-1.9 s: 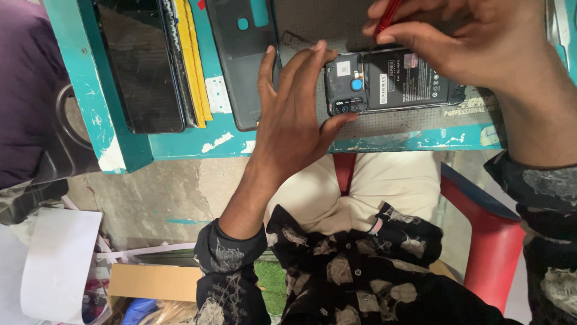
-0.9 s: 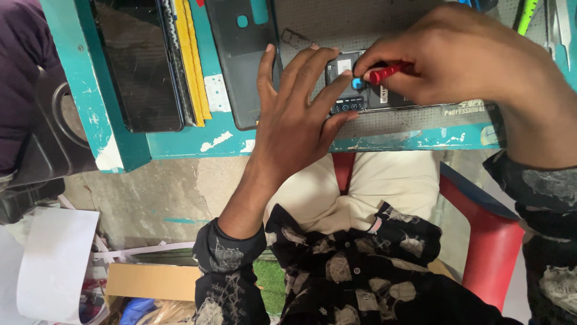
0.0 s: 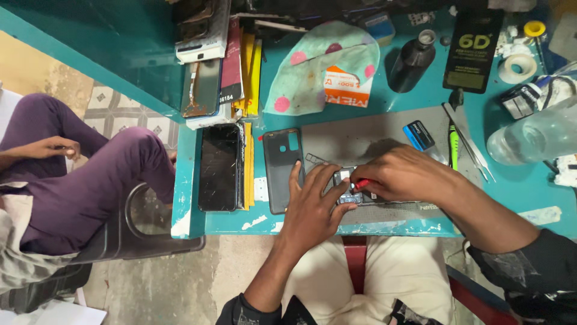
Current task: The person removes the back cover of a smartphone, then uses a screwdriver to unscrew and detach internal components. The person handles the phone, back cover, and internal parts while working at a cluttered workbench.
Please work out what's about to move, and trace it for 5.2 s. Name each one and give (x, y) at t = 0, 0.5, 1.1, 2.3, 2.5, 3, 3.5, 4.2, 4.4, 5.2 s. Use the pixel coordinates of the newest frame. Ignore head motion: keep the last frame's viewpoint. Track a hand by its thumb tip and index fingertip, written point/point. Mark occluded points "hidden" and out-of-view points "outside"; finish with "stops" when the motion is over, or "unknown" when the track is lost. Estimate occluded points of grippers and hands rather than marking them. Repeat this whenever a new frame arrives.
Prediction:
red screwdriver: (362, 184) (360, 189) (360, 182) (381, 151) (381, 149) (378, 153) (360, 154) (360, 158) (360, 162) (371, 146)
left hand: (354, 209)/(347, 183) (353, 209)/(345, 185) (353, 209)/(346, 184) (352, 211)/(345, 185) (353, 210)/(347, 184) (353, 210)/(347, 185) (352, 210)/(347, 185) (352, 210)/(347, 185) (351, 209)/(346, 190) (347, 194)/(341, 190)
right hand: (364, 189)/(355, 180) (369, 190)/(354, 181) (359, 188)/(353, 179) (376, 138)/(376, 156) (367, 156)/(369, 158) (363, 161)/(365, 160) (351, 147)/(358, 155) (350, 149)/(353, 164) (350, 156)/(355, 167) (386, 130)/(377, 147)

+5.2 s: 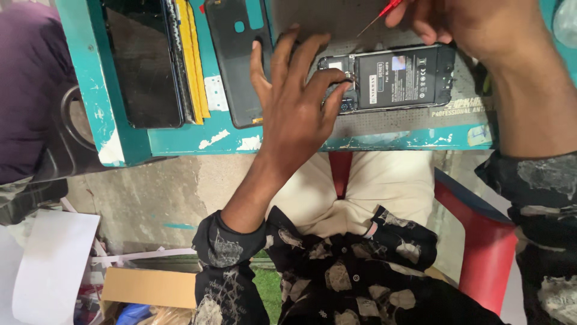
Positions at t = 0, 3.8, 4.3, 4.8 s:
black plastic motherboard cover: (337, 79) (243, 61) (239, 43) (223, 40)
left hand: (348, 90)/(339, 85) (267, 90)/(211, 31) (204, 52)/(242, 44) (172, 46)/(233, 33)

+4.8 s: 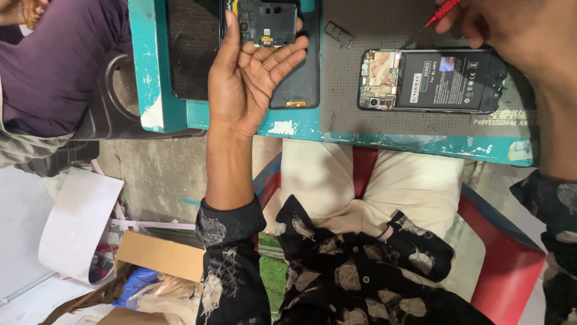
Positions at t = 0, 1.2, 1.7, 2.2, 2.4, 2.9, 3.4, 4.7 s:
red screwdriver: (444, 10) hidden hidden hidden outside (403, 7) stops
black plastic motherboard cover: (269, 23) (263, 17) (270, 10) stops
left hand: (224, 21)/(281, 16) (251, 35)/(288, 38) (386, 119)/(362, 47) (379, 114)/(363, 48) (376, 113)/(363, 48) (374, 109)/(375, 61) (375, 105)/(376, 58) (372, 103)/(378, 62)

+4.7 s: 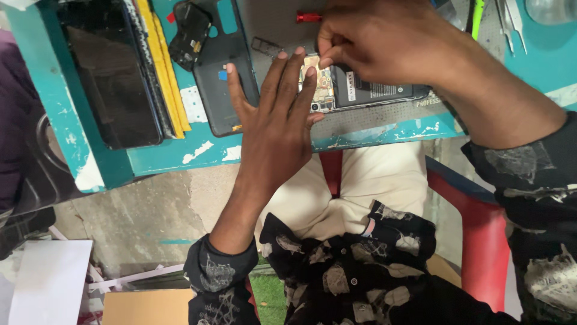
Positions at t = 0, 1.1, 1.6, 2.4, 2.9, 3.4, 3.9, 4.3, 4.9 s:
red screwdriver: (317, 18) hidden (483, 41) (502, 48) (497, 44) (487, 53) (467, 64) (468, 61) (473, 57)
left hand: (319, 111)/(313, 71) (319, 118)/(305, 77) (337, 136)/(332, 104) (343, 142)/(337, 106) (340, 137)/(340, 105) unknown
right hand: (332, 56)/(328, 47) (496, 4)/outside (458, 51)/outside (449, 62)/(554, 14) (444, 64)/(541, 21) (446, 64)/(532, 38) (424, 73)/(501, 48) (455, 62)/(505, 47) (429, 71)/(519, 38)

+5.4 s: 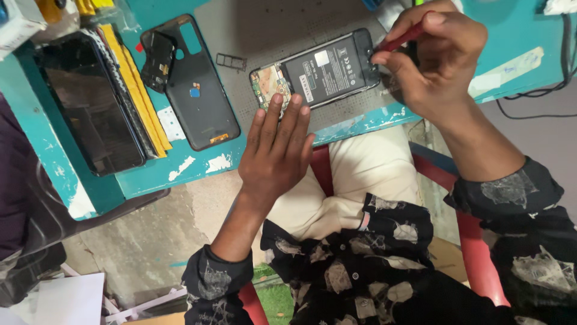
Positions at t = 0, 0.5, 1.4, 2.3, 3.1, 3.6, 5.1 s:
red screwdriver: (404, 38) (400, 22) (393, 40) (400, 29) (396, 18) (398, 29) (410, 15)
left hand: (310, 133)/(306, 105) (335, 73)/(343, 51) (339, 69)/(348, 46) (342, 70)/(347, 42) (351, 58)/(353, 32) (363, 54)/(363, 51) (191, 107)/(195, 113)
right hand: (379, 50)/(429, 17) (377, 43)/outside (367, 36)/outside (361, 41)/outside (383, 38)/outside (373, 47)/(434, 2) (394, 28)/outside

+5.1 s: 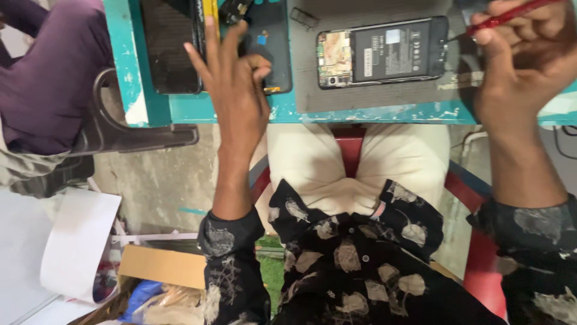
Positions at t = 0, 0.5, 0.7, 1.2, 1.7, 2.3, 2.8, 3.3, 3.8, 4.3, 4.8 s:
red screwdriver: (507, 15) outside outside outside outside outside outside stops
left hand: (261, 58)/(262, 65) (269, 80)/(271, 79) (301, 106)/(298, 91) (326, 131)/(318, 94) stops
right hand: (476, 33)/outside (488, 36)/outside (487, 32)/outside (486, 32)/outside (491, 36)/outside (470, 35)/(471, 19) (458, 47)/(457, 26) (464, 43)/(459, 39) (470, 41)/(465, 25) (480, 29)/(477, 12) (472, 31)/(477, 15)

